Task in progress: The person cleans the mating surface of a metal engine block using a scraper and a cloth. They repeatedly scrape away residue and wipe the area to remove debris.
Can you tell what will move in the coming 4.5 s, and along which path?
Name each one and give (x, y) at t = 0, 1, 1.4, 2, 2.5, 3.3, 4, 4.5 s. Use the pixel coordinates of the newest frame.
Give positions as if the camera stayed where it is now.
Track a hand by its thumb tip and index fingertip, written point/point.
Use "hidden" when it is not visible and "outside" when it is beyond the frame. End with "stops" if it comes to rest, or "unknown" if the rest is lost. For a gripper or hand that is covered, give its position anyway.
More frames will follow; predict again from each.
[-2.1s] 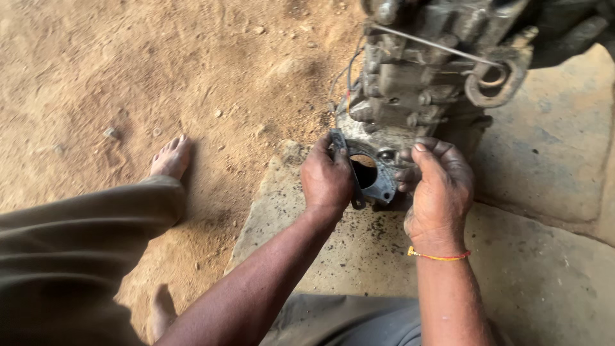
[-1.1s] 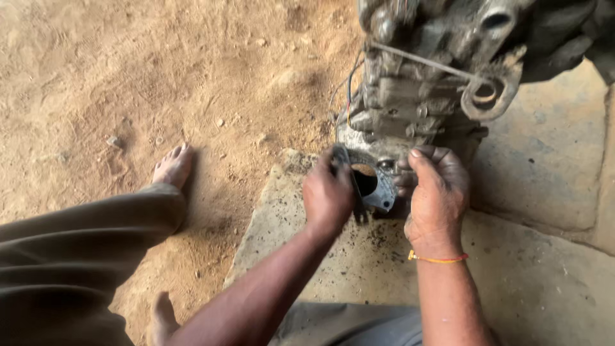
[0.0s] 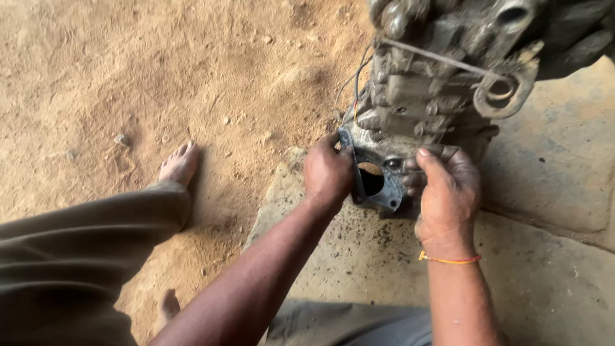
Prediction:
flat metal scraper blade: (352, 165) (342, 166) (351, 162) (370, 164) (358, 174) (355, 171) (358, 169) (377, 188)
left hand: (349, 152)/(335, 136) (338, 147)/(336, 133) (347, 146)/(346, 136) (361, 150)/(359, 134) (370, 152)/(362, 140) (355, 154)/(348, 138) (362, 150)/(358, 144) (379, 166)/(368, 147)
right hand: (424, 154)/(425, 152) (424, 158)/(428, 159) (424, 160)/(429, 160) (428, 161)/(433, 162) (426, 157)/(430, 158) (417, 160)/(419, 160) (418, 156)/(418, 158) (424, 153)/(424, 155)

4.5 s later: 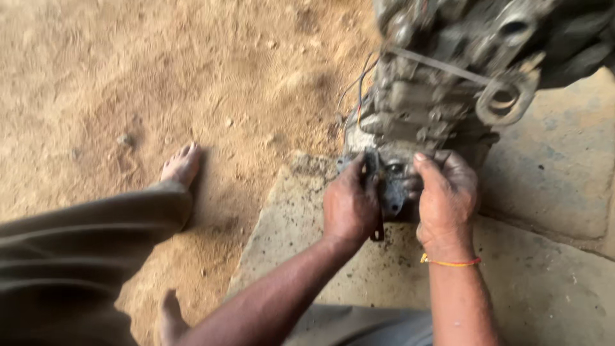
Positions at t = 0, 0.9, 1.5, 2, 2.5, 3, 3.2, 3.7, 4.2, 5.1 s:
flat metal scraper blade: (375, 192) (403, 176) (405, 181) (404, 183) (384, 174) (387, 179) (385, 173) (384, 170) (401, 168) (397, 161)
left hand: (377, 170)/(365, 151) (375, 203)/(327, 149) (378, 212)/(336, 148) (377, 215)/(339, 158) (378, 210)/(338, 163) (377, 206)/(336, 149) (379, 204)/(338, 158) (377, 203)/(336, 159) (378, 208)/(338, 151) (378, 209)/(335, 161)
right hand: (420, 157)/(421, 159) (406, 188)/(404, 164) (406, 192)/(409, 176) (409, 197)/(409, 176) (386, 186)/(386, 167) (388, 192)/(387, 172) (387, 187)/(389, 167) (384, 179)/(386, 163) (402, 175)/(408, 159) (404, 172)/(402, 153)

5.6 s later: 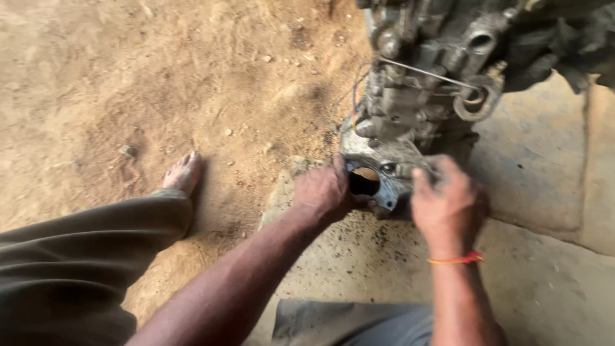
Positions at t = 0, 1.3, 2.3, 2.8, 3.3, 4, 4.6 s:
flat metal scraper blade: (421, 161) (386, 150) (381, 153) (386, 151) (390, 157) (398, 165) (397, 165)
right hand: (417, 169)/(426, 165) (388, 159)/(392, 162) (378, 162)/(384, 163) (391, 160)/(395, 157) (392, 159)/(394, 162) (389, 159)/(393, 169) (389, 161)/(399, 183)

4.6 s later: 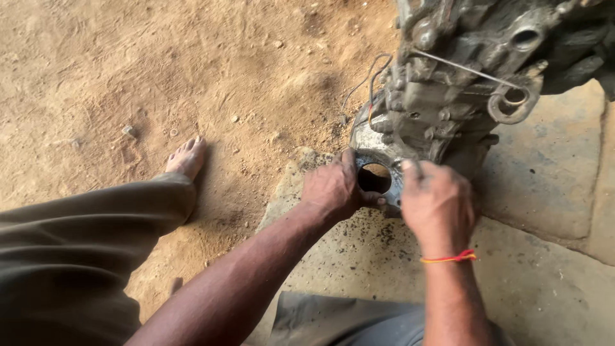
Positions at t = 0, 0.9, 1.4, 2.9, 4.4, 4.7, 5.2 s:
flat metal scraper blade: (415, 165) (453, 173) (429, 177) (366, 187) (416, 183) (424, 183) (404, 175)
left hand: (385, 208)/(344, 162) (386, 211)/(345, 159) (386, 209)/(346, 161) (356, 176)/(343, 160) (340, 220)/(324, 174) (340, 228)/(325, 182) (353, 214)/(327, 172)
right hand: (408, 160)/(415, 184) (421, 164)/(426, 161) (419, 162)/(424, 152) (362, 177)/(355, 158) (402, 173)/(399, 159) (406, 175)/(407, 168) (378, 166)/(374, 179)

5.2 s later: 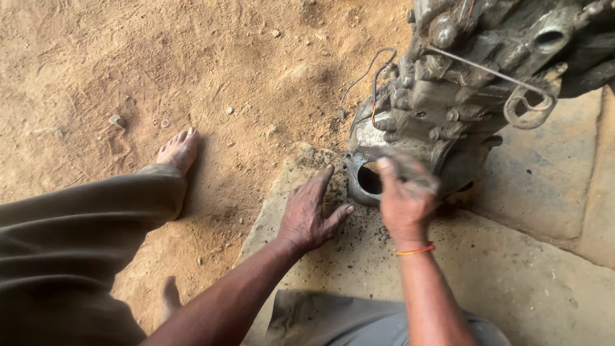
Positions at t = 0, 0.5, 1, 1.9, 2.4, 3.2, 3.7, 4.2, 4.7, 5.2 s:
flat metal scraper blade: (410, 170) (409, 164) (449, 166) (455, 168) (455, 174) (472, 182) (482, 189) (488, 176) (435, 205) (439, 198)
left hand: (354, 208)/(328, 165) (339, 197)/(325, 161) (358, 191)/(386, 162) (346, 173)/(371, 163) (336, 173)/(354, 152) (339, 185)/(359, 149) (333, 186)/(357, 147) (333, 182)/(359, 149) (331, 179)/(356, 147) (336, 180)/(361, 146)
right hand: (384, 160)/(379, 174) (393, 152)/(390, 145) (422, 151)/(426, 142) (425, 164)/(426, 161) (436, 171)/(439, 167) (447, 175)/(455, 178) (456, 178)/(466, 180) (477, 183)/(469, 179) (434, 218)/(451, 185) (441, 209)/(441, 193)

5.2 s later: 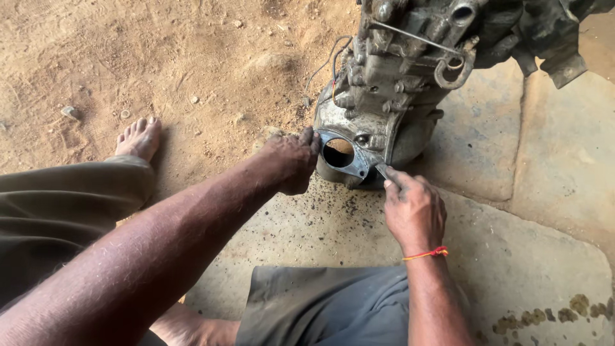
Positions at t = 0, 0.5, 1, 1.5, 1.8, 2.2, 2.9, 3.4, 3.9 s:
flat metal scraper blade: (387, 173) (381, 166) (379, 163) (373, 165) (371, 166) (364, 159) (359, 155) (370, 157) (357, 155)
right hand: (389, 182)/(389, 169) (386, 176)/(387, 166) (384, 172)/(383, 161) (378, 169)/(379, 161) (372, 169)/(374, 160) (365, 165)/(365, 157) (362, 162)/(363, 152) (365, 159)/(365, 148) (358, 163)/(358, 152)

